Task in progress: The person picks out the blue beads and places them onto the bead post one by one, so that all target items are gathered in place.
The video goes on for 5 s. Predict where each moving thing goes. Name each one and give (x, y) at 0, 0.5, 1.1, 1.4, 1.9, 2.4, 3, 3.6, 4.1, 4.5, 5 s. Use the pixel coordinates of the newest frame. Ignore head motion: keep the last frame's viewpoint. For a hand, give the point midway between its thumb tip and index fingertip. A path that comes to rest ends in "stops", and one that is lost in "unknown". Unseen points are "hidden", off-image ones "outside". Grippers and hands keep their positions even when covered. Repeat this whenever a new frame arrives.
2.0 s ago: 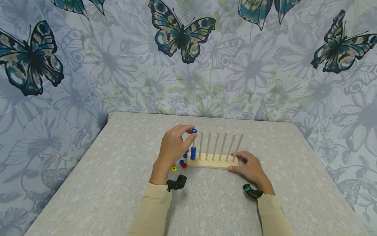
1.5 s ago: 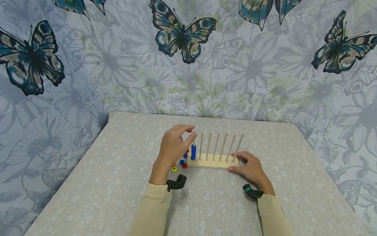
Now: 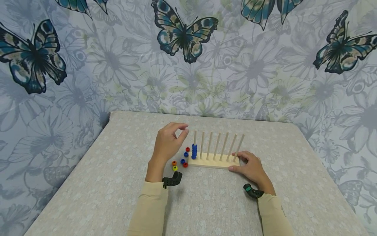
left hand: (183, 128) (184, 132) (183, 138) (182, 140) (181, 143) (180, 145) (180, 149) (181, 153) stops

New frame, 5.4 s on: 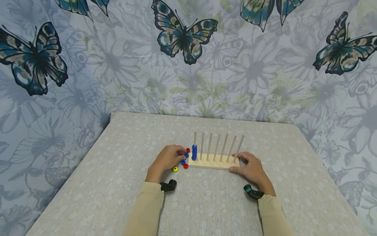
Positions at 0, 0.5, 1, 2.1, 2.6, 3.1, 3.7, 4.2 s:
blue bead: (187, 155) (186, 155) (186, 155) (186, 151) (184, 146) (183, 141) (183, 135) (184, 132)
left hand: (182, 155) (182, 155) (181, 155) (181, 151) (180, 147) (179, 141) (179, 136) (180, 134)

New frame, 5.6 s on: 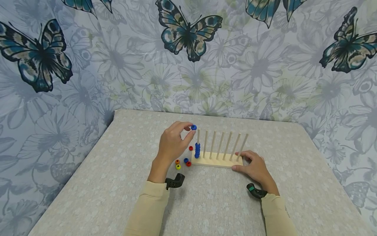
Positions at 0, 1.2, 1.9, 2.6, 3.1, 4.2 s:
blue bead: (194, 127) (199, 129) (199, 130) (198, 142) stops
left hand: (189, 129) (194, 129) (194, 130) (192, 129) (186, 129) (183, 141)

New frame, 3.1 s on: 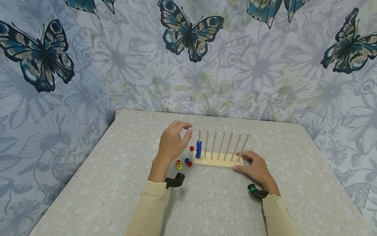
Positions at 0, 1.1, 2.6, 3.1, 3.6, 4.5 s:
blue bead: (187, 161) (187, 161) (188, 160) (187, 161) (187, 160) (187, 149)
left hand: (187, 129) (185, 141) (182, 159) (183, 162) (182, 162) (183, 151)

